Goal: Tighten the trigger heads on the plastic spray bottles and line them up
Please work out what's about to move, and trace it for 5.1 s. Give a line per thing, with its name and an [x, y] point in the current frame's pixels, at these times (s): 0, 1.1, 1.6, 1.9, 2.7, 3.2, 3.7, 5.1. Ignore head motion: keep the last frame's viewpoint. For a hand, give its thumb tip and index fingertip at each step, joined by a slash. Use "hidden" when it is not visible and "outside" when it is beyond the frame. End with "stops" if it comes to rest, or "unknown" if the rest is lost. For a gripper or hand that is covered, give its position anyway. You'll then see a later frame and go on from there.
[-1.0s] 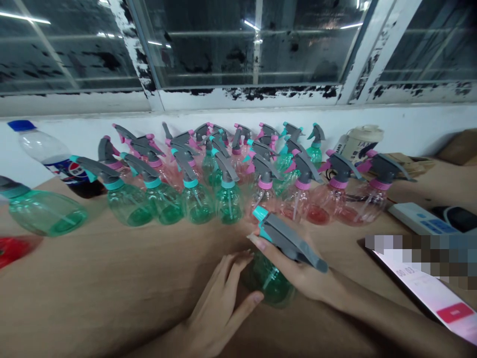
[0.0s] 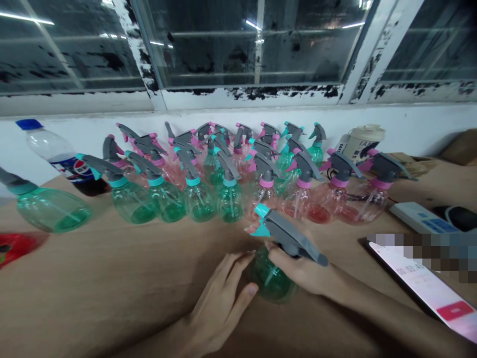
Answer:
green spray bottle with grey trigger: [277, 259] [277, 257] [277, 257] [277, 257] [278, 258] [274, 258] [228, 273] [87, 207]
left hand: [251, 284]/[257, 256] [252, 280]/[256, 252] [253, 282]/[257, 254] [253, 282]/[257, 254] [254, 284]/[257, 255] [263, 305]/[254, 253] [238, 312]/[220, 263] [97, 222]/[73, 213]
right hand: [276, 250]/[264, 242] [258, 240]/[251, 224] [256, 239]/[256, 229] [258, 239]/[253, 230] [257, 238]/[257, 236] [252, 248]/[254, 220] [190, 279]/[208, 227] [113, 230]/[130, 204]

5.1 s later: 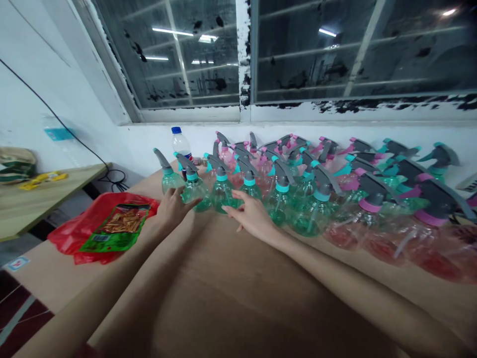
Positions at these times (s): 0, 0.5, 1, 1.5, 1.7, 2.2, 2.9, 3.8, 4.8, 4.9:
green spray bottle with grey trigger: [221, 187] [221, 187] [222, 187] [233, 223] [240, 245] [378, 297] [447, 307] [441, 305] [439, 308] [438, 308]
left hand: [201, 199]/[186, 189] [202, 195]/[184, 182] [228, 194]/[210, 185] unknown
right hand: [225, 208]/[230, 191] [230, 242]/[231, 216] [247, 270]/[245, 239] [270, 280]/[268, 258] [280, 292]/[276, 247] [368, 273]/[365, 253] [413, 276]/[422, 270] [402, 280]/[404, 261] [406, 282]/[401, 274] [406, 281]/[409, 281]

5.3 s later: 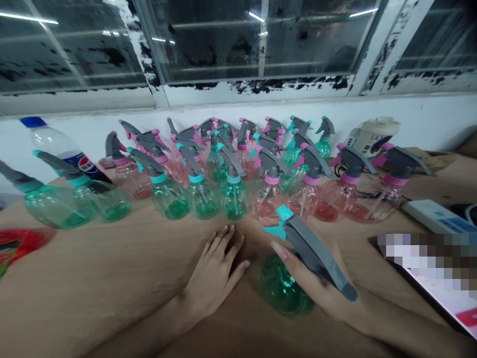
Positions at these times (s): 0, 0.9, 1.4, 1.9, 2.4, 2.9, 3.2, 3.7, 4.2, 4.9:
green spray bottle with grey trigger: [291, 268] [292, 266] [292, 265] [292, 266] [291, 265] [293, 268] [292, 267] [292, 268] [292, 269] [195, 274]
left hand: [247, 264]/[244, 238] [244, 263]/[243, 239] [244, 263]/[243, 239] [244, 263]/[243, 239] [244, 263]/[243, 240] [244, 263]/[242, 239] [244, 263]/[243, 239] [243, 262]/[243, 239] [254, 281]/[255, 253] [213, 307]/[195, 260]
right hand: [279, 250]/[278, 250] [279, 250]/[281, 248] [282, 247]/[283, 249] [280, 247]/[280, 245] [281, 249]/[279, 246] [278, 244]/[280, 250] [280, 248]/[271, 238] [275, 256]/[275, 233] [276, 258]/[276, 228] [150, 276]/[168, 231]

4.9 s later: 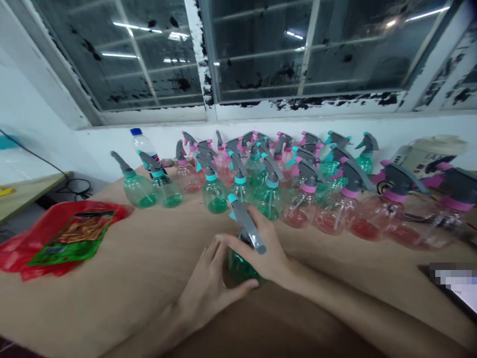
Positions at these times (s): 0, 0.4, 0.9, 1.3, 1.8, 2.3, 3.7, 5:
green spray bottle with grey trigger: [244, 249] [184, 219] [185, 193] [186, 189] [186, 184] stops
green spray bottle with grey trigger: [213, 187] [213, 187] [213, 187] [213, 189] [209, 210] [273, 266] [331, 250] [335, 247]
left hand: [252, 282]/[239, 241] [190, 235]/[179, 218] [190, 204]/[175, 191] [191, 200]/[176, 189] [197, 231]/[187, 209] [268, 307]/[259, 254] [270, 255]/[273, 235] [271, 256]/[274, 238]
right hand: [220, 238]/[229, 211] [202, 235]/[212, 210] [207, 197]/[218, 178] [204, 191]/[218, 178] [201, 219]/[217, 202] [267, 285]/[276, 240] [321, 231]/[322, 227] [320, 225]/[316, 219]

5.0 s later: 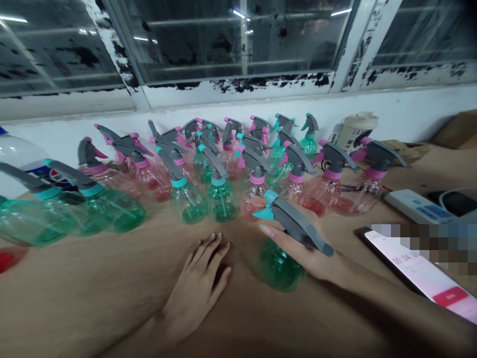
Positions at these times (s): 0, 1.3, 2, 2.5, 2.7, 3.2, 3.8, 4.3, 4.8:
green spray bottle with grey trigger: [284, 249] [294, 246] [285, 251] [274, 248] [281, 249] [287, 250] [292, 254] [263, 259] [161, 260]
left hand: [227, 268]/[230, 246] [236, 264]/[238, 241] [245, 268]/[248, 245] [245, 269]/[247, 245] [246, 268]/[248, 246] [247, 268]/[248, 246] [246, 267]/[248, 246] [275, 317]/[252, 253] [178, 279]/[156, 250]
right hand: [265, 230]/[262, 222] [269, 232]/[276, 226] [268, 228]/[269, 229] [263, 230]/[261, 221] [269, 230]/[266, 219] [273, 232]/[279, 233] [274, 247]/[279, 241] [243, 263]/[247, 225] [186, 324]/[198, 232]

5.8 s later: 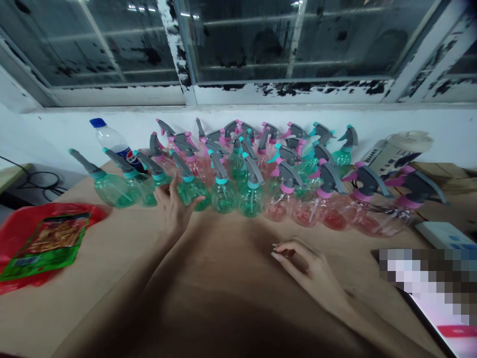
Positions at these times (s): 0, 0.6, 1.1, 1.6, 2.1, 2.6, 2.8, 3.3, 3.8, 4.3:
green spray bottle with grey trigger: [223, 189] [221, 186] [232, 227] [320, 274] [320, 254] [312, 246] [309, 246] [312, 247] [312, 245] [310, 243]
left hand: [201, 195]/[180, 179] [229, 193]/[210, 182] [237, 239]/[217, 223] [331, 314]/[290, 258] [266, 246]/[264, 236] [268, 249]/[268, 242] [269, 250]/[269, 245] stops
right hand: [281, 256]/[277, 256] [303, 272]/[300, 271] [303, 276]/[301, 254] [308, 262]/[316, 239] [313, 246]/[316, 238] [302, 232]/[306, 234] [301, 235]/[305, 237] [301, 238]/[303, 234] [303, 235]/[307, 239] [301, 235]/[308, 243]

